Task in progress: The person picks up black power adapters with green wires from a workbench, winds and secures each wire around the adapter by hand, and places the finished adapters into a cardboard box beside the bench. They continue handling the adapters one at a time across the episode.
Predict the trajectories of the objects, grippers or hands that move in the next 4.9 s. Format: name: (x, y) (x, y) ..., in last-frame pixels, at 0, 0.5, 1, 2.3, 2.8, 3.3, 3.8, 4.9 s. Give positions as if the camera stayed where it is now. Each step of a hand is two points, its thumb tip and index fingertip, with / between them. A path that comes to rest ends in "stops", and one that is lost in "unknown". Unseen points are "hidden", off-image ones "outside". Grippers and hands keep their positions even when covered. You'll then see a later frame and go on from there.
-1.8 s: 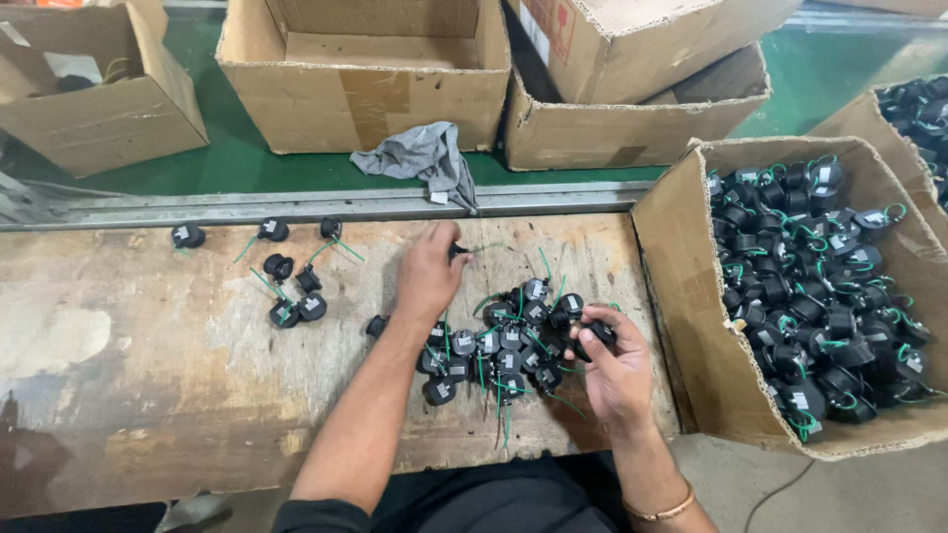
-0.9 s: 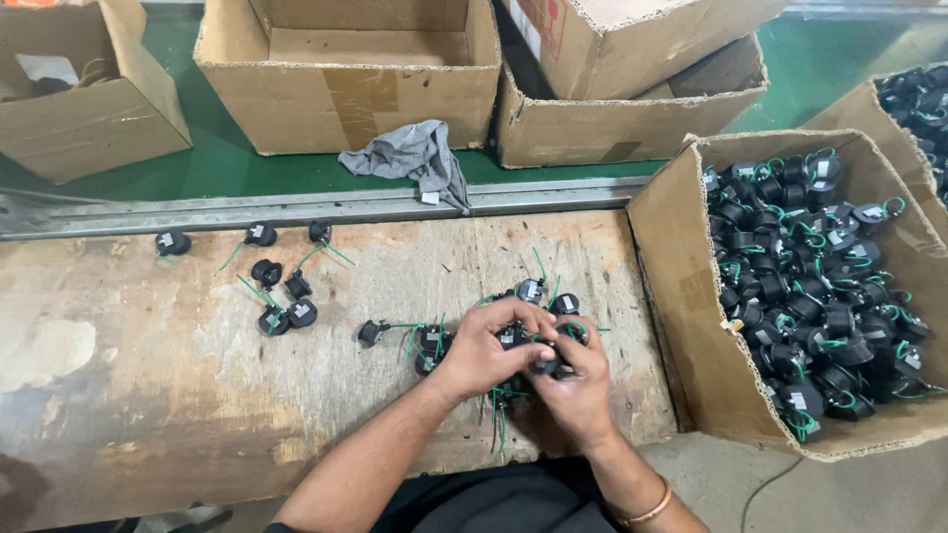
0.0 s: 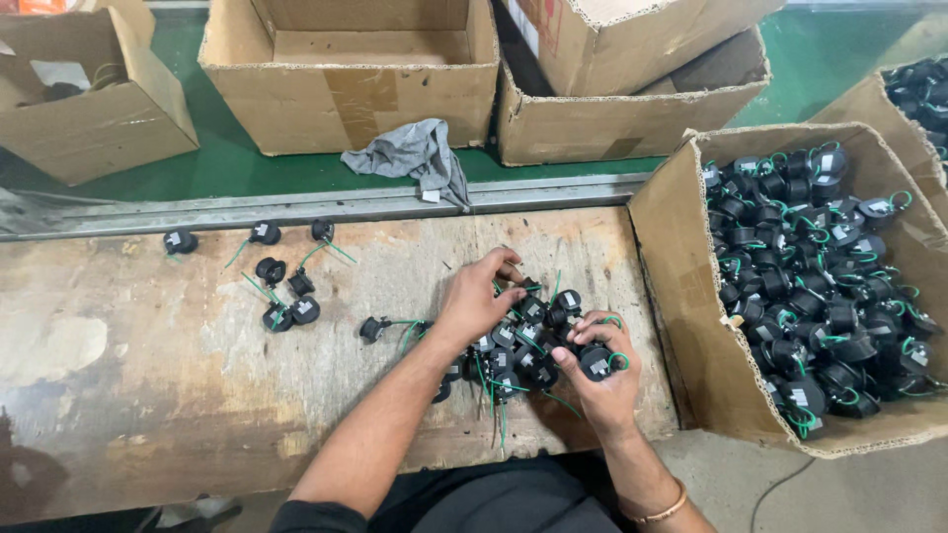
black adapter with green wire: hidden hidden hidden (625, 357) (619, 356) (578, 369) (574, 386) hidden
black adapter with green wire: (595, 363) (595, 362) (569, 372) (610, 330) (606, 328) (562, 341) (557, 359) hidden
black adapter with green wire: (507, 284) (523, 316) (543, 356) (578, 346) (575, 344) hidden hidden hidden
black adapter with green wire: hidden hidden hidden hidden (462, 293) (522, 360) (506, 340) hidden
left hand: (524, 298)/(518, 264) (524, 300)/(536, 287) (545, 335)/(548, 326) (482, 307)/(480, 279) (486, 290)/(490, 281) (517, 326)/(528, 318) (530, 364)/(514, 343) (499, 304)/(505, 287)
right hand: (552, 351)/(577, 344) (552, 352)/(571, 342) (531, 377)/(547, 321) (602, 351)/(603, 309) (600, 344)/(599, 308) (542, 369)/(549, 327) (530, 379)/(547, 344) (866, 358)/(892, 340)

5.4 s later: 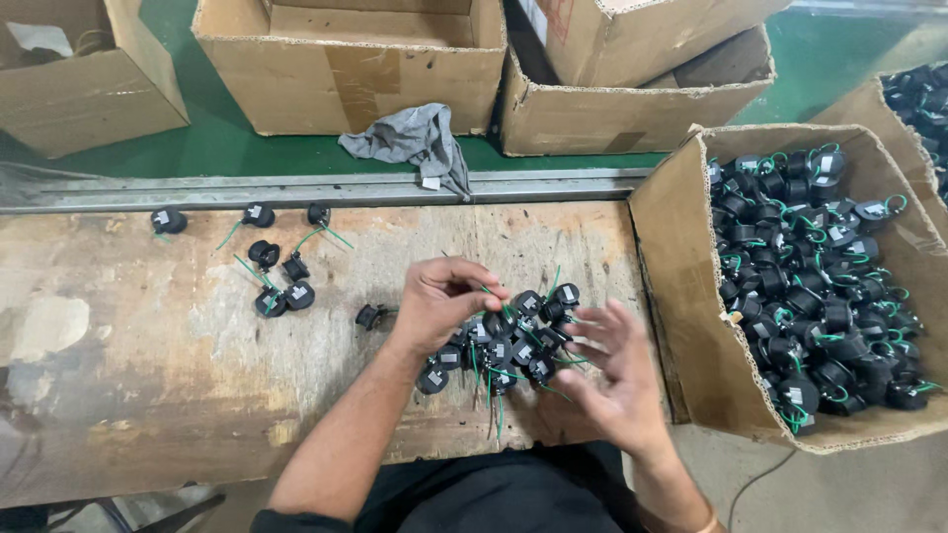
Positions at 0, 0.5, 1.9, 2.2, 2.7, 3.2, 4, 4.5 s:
black adapter with green wire: (462, 289) (552, 354) (555, 273) (564, 362) (499, 408) (501, 397) (497, 394) (503, 389)
black adapter with green wire: (167, 222) (167, 222) (167, 222) (167, 222) (306, 215) hidden hidden hidden
black adapter with green wire: (258, 216) (258, 216) (258, 216) (258, 216) (331, 217) hidden hidden hidden
black adapter with green wire: (299, 296) (299, 296) (299, 296) (308, 296) (320, 296) hidden hidden hidden
black adapter with green wire: (270, 302) (270, 302) (270, 302) (281, 303) (297, 304) hidden hidden hidden
pile of black adapters: (498, 341) (498, 341) (425, 299) stops
left hand: (497, 300)/(495, 283) (538, 351)/(540, 336) (471, 311)/(477, 274) (346, 257)/(320, 229) (329, 223)/(296, 191) (351, 268)/(342, 243) (441, 349)/(427, 310) (414, 219)/(414, 190)
right hand: (566, 375)/(608, 308) (533, 363)/(536, 341) (533, 274)/(537, 251) (536, 366)/(543, 343) (480, 419)/(481, 398) (484, 402)/(480, 377) (487, 399)/(475, 383) (485, 392)/(481, 377)

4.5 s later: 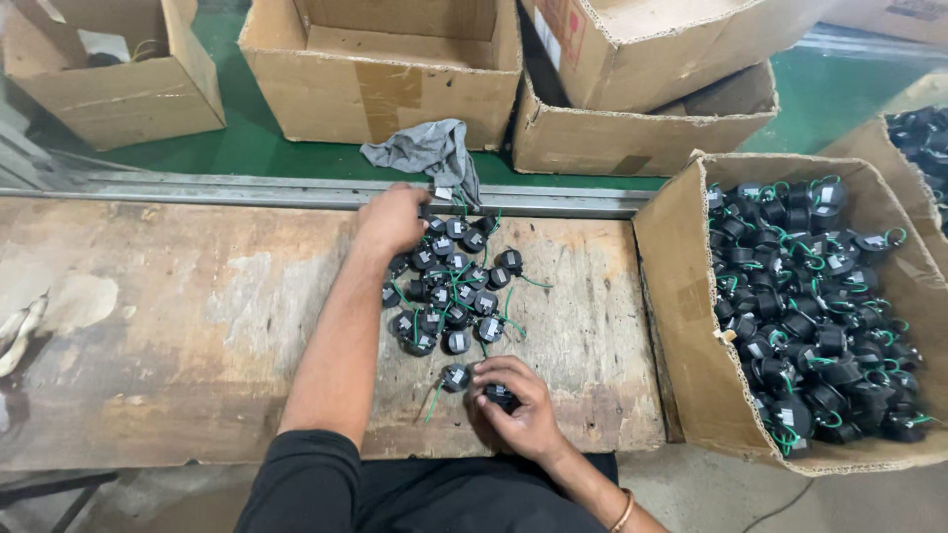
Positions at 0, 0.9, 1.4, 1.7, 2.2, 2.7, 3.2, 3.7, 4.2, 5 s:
black adapter with green wire: (501, 397) (523, 242) (556, 237) (526, 249) (591, 221) hidden hidden hidden hidden hidden
black adapter with green wire: (425, 212) (485, 222) (529, 236) (500, 252) (614, 200) (552, 229) (553, 218) (554, 207) (582, 196) (610, 183)
black adapter with green wire: hidden hidden hidden hidden (437, 228) (484, 187) (513, 274) (525, 241) (551, 226) (629, 216)
left hand: (427, 227)/(428, 200) (509, 227)/(492, 193) (479, 234)/(492, 185) (513, 237)/(491, 186) (453, 232)/(436, 211) (483, 212)/(473, 200) (491, 215)/(493, 190) (511, 253)/(490, 232) (489, 204)/(467, 208) (450, 204)/(453, 193)
right hand: (483, 399)/(479, 384) (497, 262)/(504, 199) (527, 264)/(543, 150) (500, 277)/(512, 176) (598, 222)/(597, 161) (531, 265)/(520, 210) (507, 313)/(505, 278) (512, 271)/(518, 230) (526, 255)/(542, 212) (566, 224)/(603, 211)

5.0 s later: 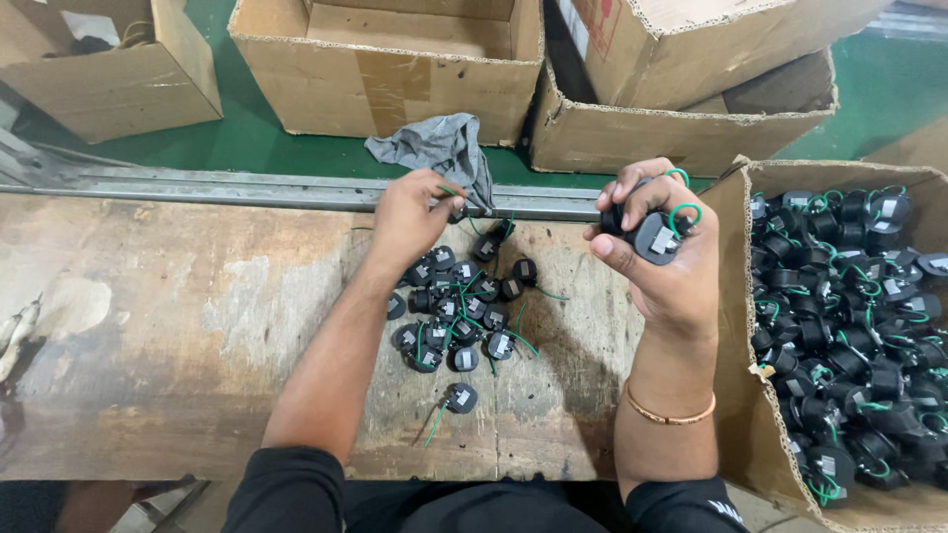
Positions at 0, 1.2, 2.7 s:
black adapter with green wire: (640, 200) hidden (558, 233)
black adapter with green wire: (659, 238) (555, 258) (531, 215)
black adapter with green wire: (452, 209) (514, 245) (506, 264)
left hand: (460, 204)/(463, 192) (498, 222)/(478, 222) (457, 205)/(464, 187)
right hand: (587, 244)/(629, 230) (510, 275)/(528, 225) (522, 244)/(516, 199)

